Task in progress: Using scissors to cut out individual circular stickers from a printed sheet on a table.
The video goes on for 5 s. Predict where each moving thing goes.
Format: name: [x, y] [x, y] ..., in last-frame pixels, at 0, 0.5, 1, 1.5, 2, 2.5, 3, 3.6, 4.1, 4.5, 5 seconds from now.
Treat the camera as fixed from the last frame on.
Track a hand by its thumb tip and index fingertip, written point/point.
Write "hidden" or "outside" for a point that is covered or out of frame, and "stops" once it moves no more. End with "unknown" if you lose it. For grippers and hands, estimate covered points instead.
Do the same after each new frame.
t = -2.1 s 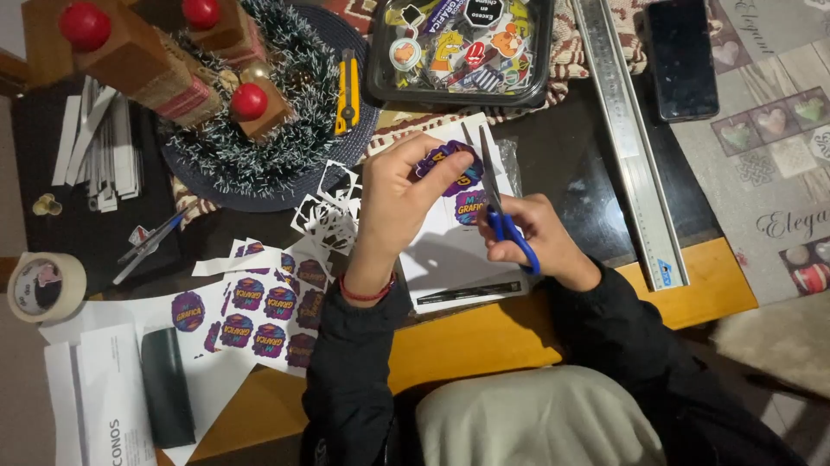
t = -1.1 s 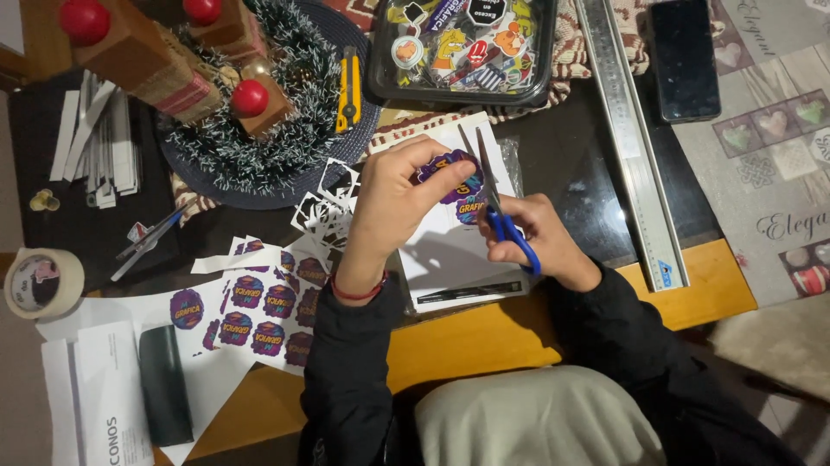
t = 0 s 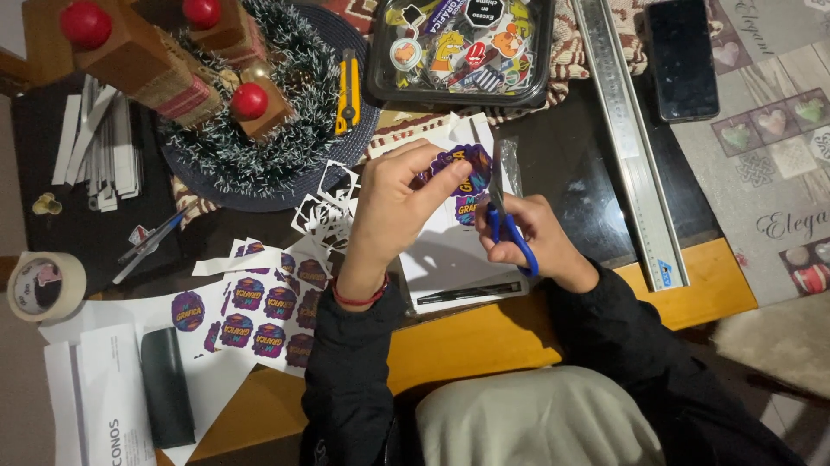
blue-handled scissors: [499, 208] [503, 207] [503, 205] [509, 203] [508, 204] [498, 197] [494, 174] [497, 178] [500, 180] [541, 159] [541, 159]
trimmed purple GRAFICA sticker: [463, 168] [467, 169] [470, 176] [480, 174] [473, 172] [458, 161] [413, 172] [408, 167] stops
white paper trimming: hidden hidden hidden hidden hidden hidden [466, 174] [478, 179] [348, 184] hidden hidden
left hand: [461, 165]/[455, 180] [461, 167]/[456, 181] [474, 170]/[466, 184] [479, 172]/[473, 185] [473, 168]/[469, 181] [464, 159]/[457, 171] [406, 158]/[395, 169] [477, 180]/[477, 176] [342, 184]/[332, 212] [455, 215]/[437, 187] [467, 231]/[466, 199]
right hand: [479, 261]/[479, 234] [485, 258]/[485, 234] [487, 258]/[479, 231] [489, 253]/[483, 231] [486, 254]/[488, 230] [475, 234]/[490, 220] [477, 202]/[488, 209] [484, 205]/[493, 213] [496, 213]/[483, 210] [535, 180]/[511, 179] [529, 183]/[508, 183]

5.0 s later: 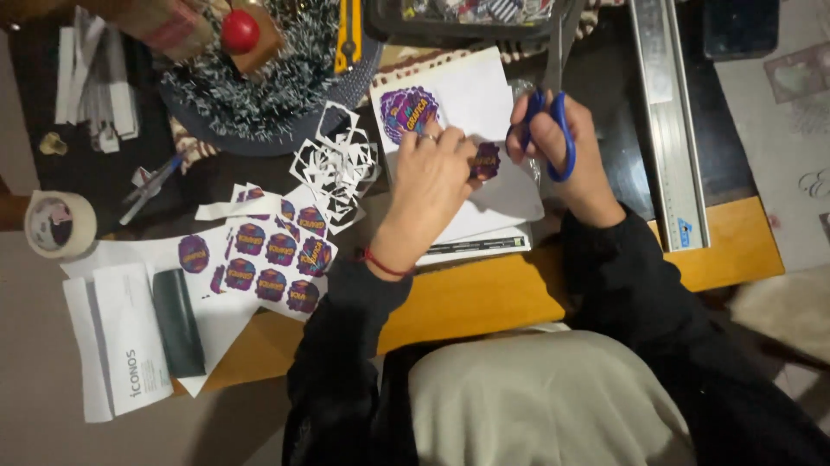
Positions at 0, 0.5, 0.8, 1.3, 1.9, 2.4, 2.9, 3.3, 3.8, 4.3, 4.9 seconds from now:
blue-handled scissors: [550, 93] [537, 95] [537, 93] [531, 96] [537, 96] [540, 100] [539, 95] [496, 139] [496, 144] [487, 149] [503, 142]
purple GRAFICA sticker on white square: [482, 160] [483, 158] [479, 155] [475, 158] [467, 135] [483, 114] [457, 86] [451, 98] [453, 98] [443, 95] [465, 105]
left hand: [470, 180]/[471, 144] [473, 184]/[467, 162] [464, 172]/[472, 160] [448, 157]/[466, 142] [460, 125]/[457, 131] [478, 112]/[475, 131] [443, 89]/[447, 102] [446, 98]/[443, 113] [452, 97]/[443, 113] [448, 95]/[413, 122] [466, 105]/[427, 142]
right hand: [533, 121]/[513, 123] [513, 116]/[497, 121] [518, 113]/[501, 120] [511, 122]/[498, 124] [486, 137]/[505, 113] [485, 138]/[500, 103] [487, 131]/[498, 111] [473, 196]/[475, 168] [474, 200]/[475, 175] [469, 205]/[477, 183] [485, 200]/[478, 170]

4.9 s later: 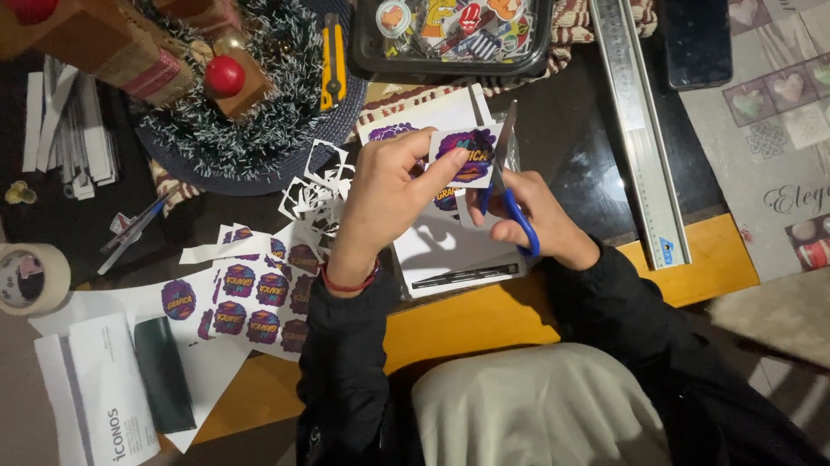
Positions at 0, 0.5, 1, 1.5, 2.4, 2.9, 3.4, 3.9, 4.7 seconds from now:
blue-handled scissors: [497, 184] [496, 185] [504, 186] [516, 180] [518, 182] [511, 182] [504, 184] [490, 184] [480, 192]
purple GRAFICA sticker on white square: [463, 157] [459, 156] [468, 158] [487, 166] [501, 168] [480, 166] [467, 162] [447, 153] [430, 152]
left hand: [459, 151]/[423, 186] [454, 150]/[424, 186] [465, 153]/[448, 185] [487, 163]/[477, 192] [507, 176]/[495, 208] [477, 168]/[463, 194] [452, 162]/[445, 184] [436, 146]/[416, 176] [433, 129]/[425, 155]
right hand: [484, 241]/[473, 208] [480, 241]/[481, 216] [482, 242]/[482, 214] [495, 249]/[485, 210] [490, 235]/[493, 219] [488, 237]/[481, 213] [481, 238]/[486, 216] [476, 241]/[478, 220] [467, 247]/[474, 227]

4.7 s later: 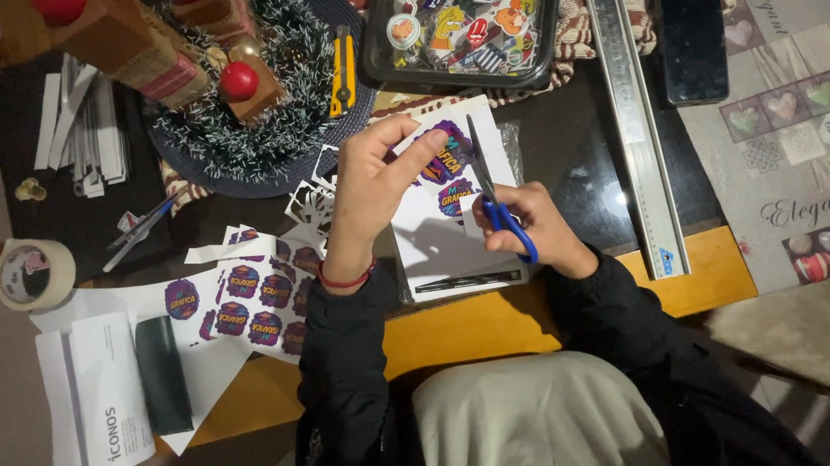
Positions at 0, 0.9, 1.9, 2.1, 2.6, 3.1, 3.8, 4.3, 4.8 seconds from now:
blue-handled scissors: [489, 195] [495, 196] [522, 191] [518, 189] [501, 190] [510, 185] [496, 191] [493, 195] [492, 201]
purple GRAFICA sticker on white square: [442, 154] [457, 164] [489, 175] [482, 172] [460, 164] [468, 153] [456, 153] [449, 153] [448, 151]
left hand: [446, 131]/[438, 157] [460, 146]/[448, 167] [479, 168]/[458, 193] [470, 167]/[448, 188] [459, 156]/[446, 167] [479, 191]/[469, 189] [450, 149]/[425, 187] [441, 149]/[417, 184] [445, 144]/[405, 181]
right hand: [475, 248]/[481, 230] [484, 258]/[474, 226] [510, 248]/[487, 219] [501, 247]/[492, 227] [488, 245]/[488, 227] [491, 237]/[492, 220] [483, 252]/[478, 227] [480, 252]/[484, 231] [475, 255]/[483, 235]

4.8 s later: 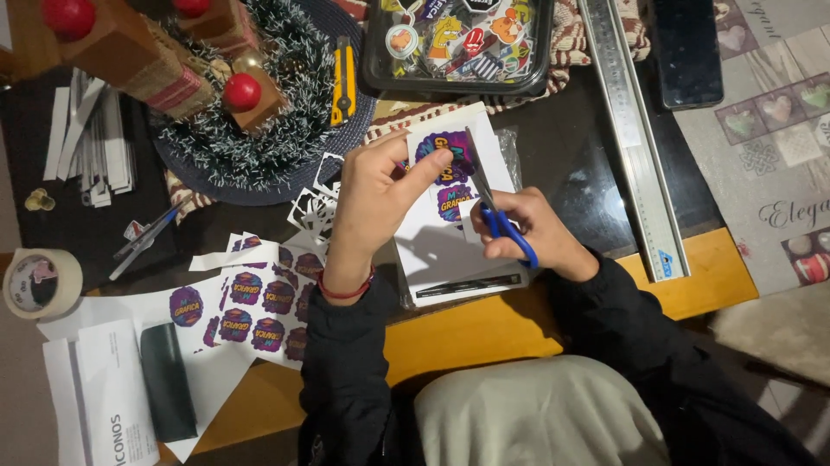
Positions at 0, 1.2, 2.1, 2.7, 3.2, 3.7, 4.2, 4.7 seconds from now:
blue-handled scissors: [489, 205] [490, 199] [503, 197] [513, 191] [503, 192] [515, 191] stops
purple GRAFICA sticker on white square: [445, 157] [450, 165] [469, 171] [482, 166] [468, 172] [481, 171] stops
left hand: [442, 149]/[403, 186] [442, 161]/[428, 184] [464, 162]/[443, 193] [472, 159]/[457, 188] [460, 165]/[443, 194] [475, 162]/[454, 192] stops
right hand: [473, 258]/[481, 238] [480, 257]/[480, 235] [492, 258]/[475, 229] [498, 256]/[488, 230] [487, 255]/[487, 229] [500, 254]/[487, 227] [500, 254]/[485, 222] [494, 251]/[491, 226]

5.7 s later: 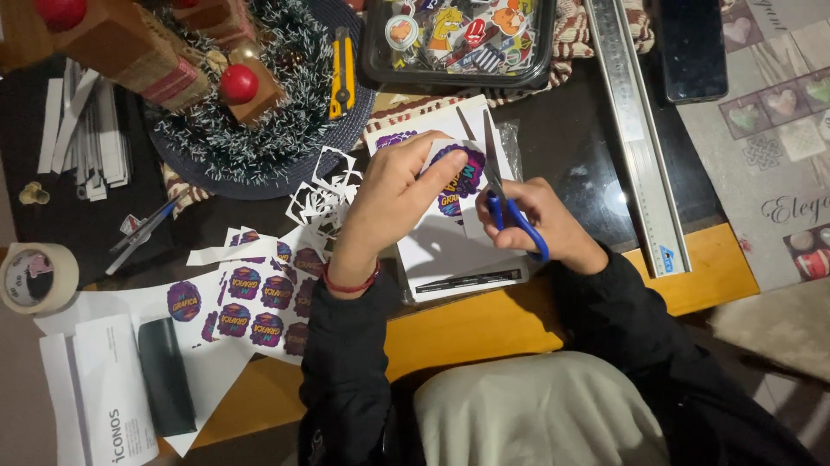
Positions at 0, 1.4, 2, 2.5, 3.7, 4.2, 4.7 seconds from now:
blue-handled scissors: [497, 189] [499, 189] [505, 184] [500, 188] [502, 188] [503, 187] [519, 185]
purple GRAFICA sticker on white square: [456, 168] [459, 168] [462, 152] [455, 146] [462, 150] [462, 150] [484, 159]
left hand: [453, 156]/[459, 175] [464, 153]/[438, 181] [453, 162]/[436, 184] [445, 147]/[427, 180] [452, 147]/[429, 181] [455, 147]/[425, 184] [474, 155]/[457, 182]
right hand: [486, 248]/[487, 229] [489, 249]/[487, 227] [490, 241]/[488, 219] [485, 245]/[490, 225] [486, 244]/[490, 224] [484, 244]/[490, 224] [507, 251]/[489, 220]

